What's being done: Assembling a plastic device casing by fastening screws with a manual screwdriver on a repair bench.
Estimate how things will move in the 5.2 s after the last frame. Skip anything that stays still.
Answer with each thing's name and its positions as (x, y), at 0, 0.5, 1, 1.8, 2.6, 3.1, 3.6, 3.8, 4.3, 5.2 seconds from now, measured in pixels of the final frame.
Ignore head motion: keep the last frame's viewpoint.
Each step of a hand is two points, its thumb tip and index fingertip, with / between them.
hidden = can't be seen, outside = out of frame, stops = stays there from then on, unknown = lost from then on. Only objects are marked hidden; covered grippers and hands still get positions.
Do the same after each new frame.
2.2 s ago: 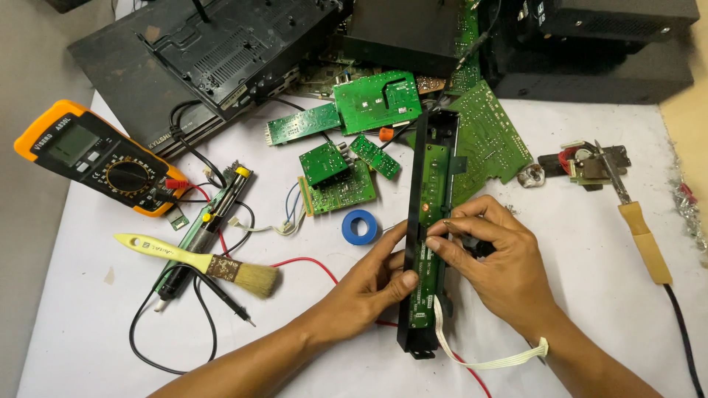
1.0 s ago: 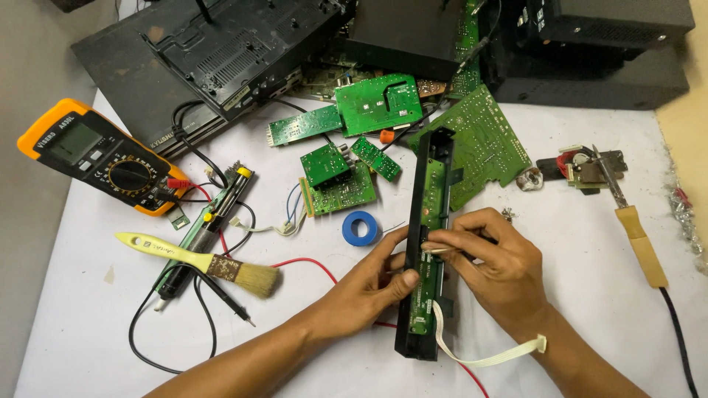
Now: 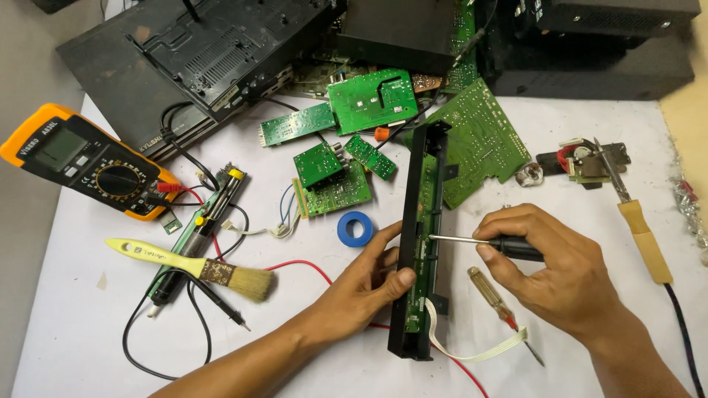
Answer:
black-handled screwdriver: (493, 243) (491, 246) (490, 253) (485, 255) (488, 261) (486, 261) stops
left hand: (409, 273)/(414, 222) (411, 275)/(417, 224) (417, 280)/(418, 224) (422, 283)/(417, 227) (427, 291)/(423, 233) stops
right hand: (483, 247)/(483, 239) (476, 250)/(475, 239) (469, 263)/(474, 243) (468, 268)/(479, 243) (464, 265)/(486, 249) (468, 274)/(477, 243) (467, 271)/(486, 249) (468, 271)/(474, 244) (462, 266)/(480, 250) (459, 267)/(474, 251)

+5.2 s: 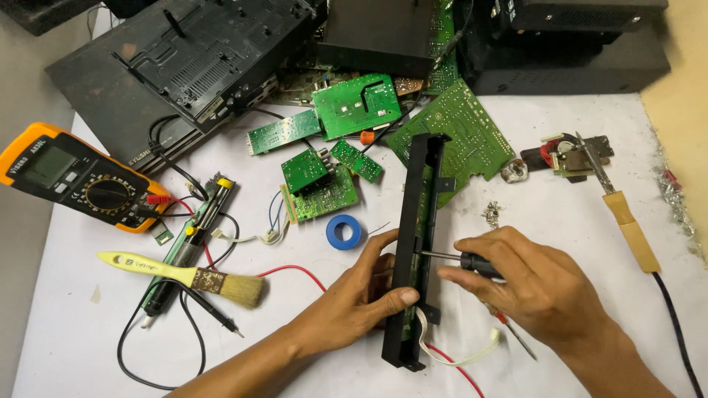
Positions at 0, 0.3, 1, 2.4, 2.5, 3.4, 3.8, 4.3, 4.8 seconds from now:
long black plastic casing with green circuit board: (414, 251) (412, 251) (412, 251) (415, 257) (415, 257) (386, 218) (383, 216) (378, 214) (371, 212)
black-handled screwdriver: (468, 260) (467, 259) (468, 258) (468, 270) (468, 270) (534, 220) (526, 231) (536, 231) (558, 251)
left hand: (414, 292)/(411, 236) (412, 291)/(410, 233) (413, 292)/(409, 233) (419, 298)/(413, 240) (418, 298)/(414, 239) (378, 262)/(370, 206) stops
right hand: (445, 264)/(457, 247) (452, 270)/(459, 243) (447, 270)/(456, 241) (445, 270)/(444, 262) (444, 268)/(444, 262) (512, 223)/(507, 215) (502, 236)/(503, 226) (505, 231)/(505, 223) (507, 247)/(504, 231)

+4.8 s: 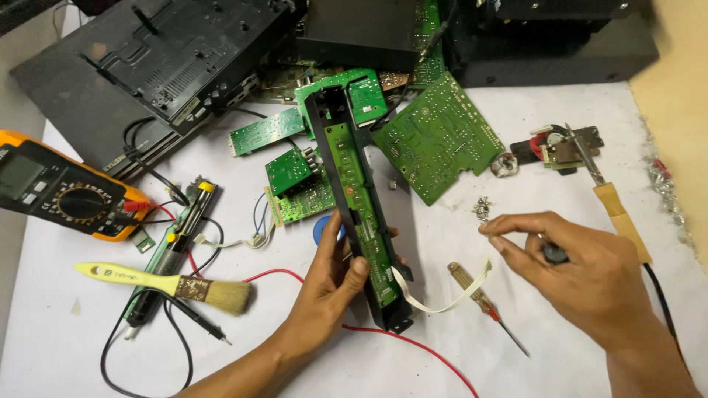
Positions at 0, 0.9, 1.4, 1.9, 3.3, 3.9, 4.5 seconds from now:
black-handled screwdriver: (548, 248) (455, 298) (451, 299) (447, 295) (469, 291) (478, 284) (466, 286)
right hand: (497, 244)/(494, 228) (424, 290)/(407, 291) (426, 294)/(405, 288) (405, 303)/(405, 291) (426, 303)/(418, 281) (454, 303)/(441, 290) (442, 304)/(429, 291)

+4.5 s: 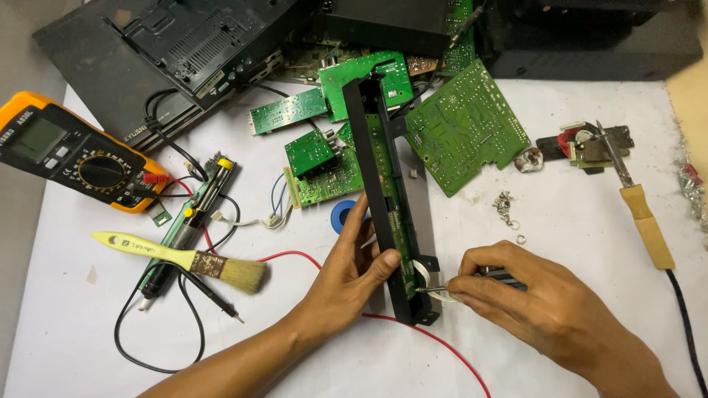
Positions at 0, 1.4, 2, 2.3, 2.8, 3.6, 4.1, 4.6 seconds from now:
black-handled screwdriver: (489, 280) (478, 289) (473, 289) (473, 287) (472, 289) (474, 293) stops
right hand: (462, 297)/(450, 283) (465, 303)/(469, 274) (459, 292)/(472, 283) (451, 305)/(471, 275) (453, 296)/(474, 285) (448, 296)/(465, 286) (447, 313)/(474, 289) (451, 309)/(477, 285)

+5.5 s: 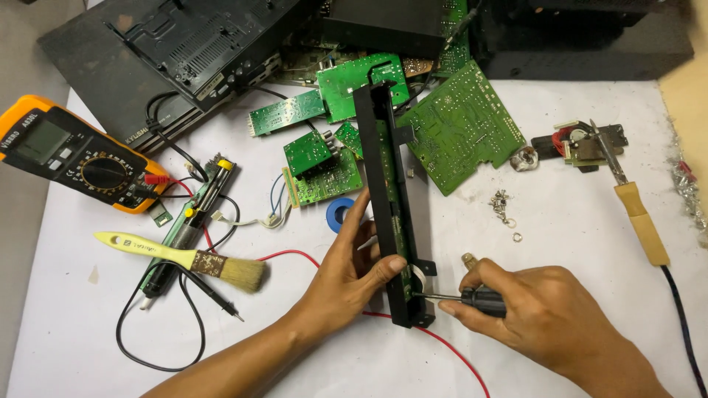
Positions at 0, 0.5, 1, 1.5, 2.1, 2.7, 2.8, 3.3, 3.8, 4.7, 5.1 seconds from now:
long black plastic casing with green circuit board: (392, 207) (392, 206) (390, 206) (388, 206) (391, 208) (398, 210) (401, 212) (396, 266) (387, 273) (387, 280) (403, 282)
black-handled screwdriver: (469, 297) (471, 293) (465, 290) (464, 296) (466, 297) (466, 309) (467, 311) (577, 200) (534, 211) (528, 213) (549, 213)
left hand: (399, 257)/(372, 184) (401, 258)/(370, 184) (401, 256)/(370, 184) (399, 256)/(364, 184) (403, 259)/(371, 185) (407, 266)/(379, 185) (407, 264)/(380, 182) (405, 281)/(384, 193) (389, 246)/(394, 215) (389, 248)/(393, 200) (398, 267)/(406, 206)
right hand: (448, 307)/(474, 286) (456, 298)/(471, 285) (443, 306)/(455, 280) (454, 309)/(457, 291) (450, 313)/(450, 296) (454, 325)/(442, 299) (447, 330)/(439, 296) (570, 202)/(566, 185) (519, 213)/(518, 202) (508, 215)/(511, 203) (520, 213)/(527, 196)

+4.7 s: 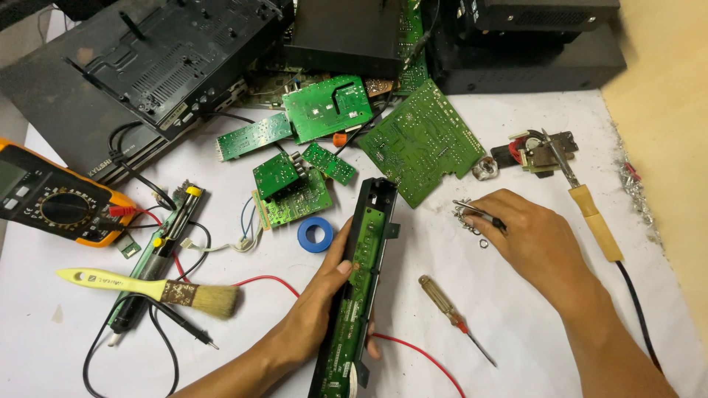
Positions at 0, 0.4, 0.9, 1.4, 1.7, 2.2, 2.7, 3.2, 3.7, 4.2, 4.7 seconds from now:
long black plastic casing with green circuit board: (354, 293) (368, 295) (383, 316) (376, 318) (376, 319) (380, 319) (384, 318) (386, 316) (388, 315) (381, 306) (379, 306)
black-handled screwdriver: (489, 218) (504, 218) (475, 249) (468, 251) (466, 250) (465, 250) (464, 254) (465, 253) (464, 252) (477, 244) (468, 243)
left hand: (352, 262)/(358, 214) (360, 281)/(370, 220) (377, 308)/(410, 251) (374, 300)/(404, 249) (375, 302)/(406, 250) (380, 312)/(404, 248) (381, 314)/(403, 249) (384, 319)/(403, 247) (383, 318)/(401, 247) (377, 300)/(388, 231) (376, 300)/(388, 230)
right hand: (470, 221)/(473, 210) (478, 219)/(483, 203) (435, 259)/(436, 247) (433, 262)/(425, 249) (430, 262)/(424, 249) (427, 264)/(423, 250) (428, 264)/(429, 253) (430, 264)/(433, 247) (431, 259)/(437, 247) (460, 250)/(459, 243) (450, 249)/(442, 238)

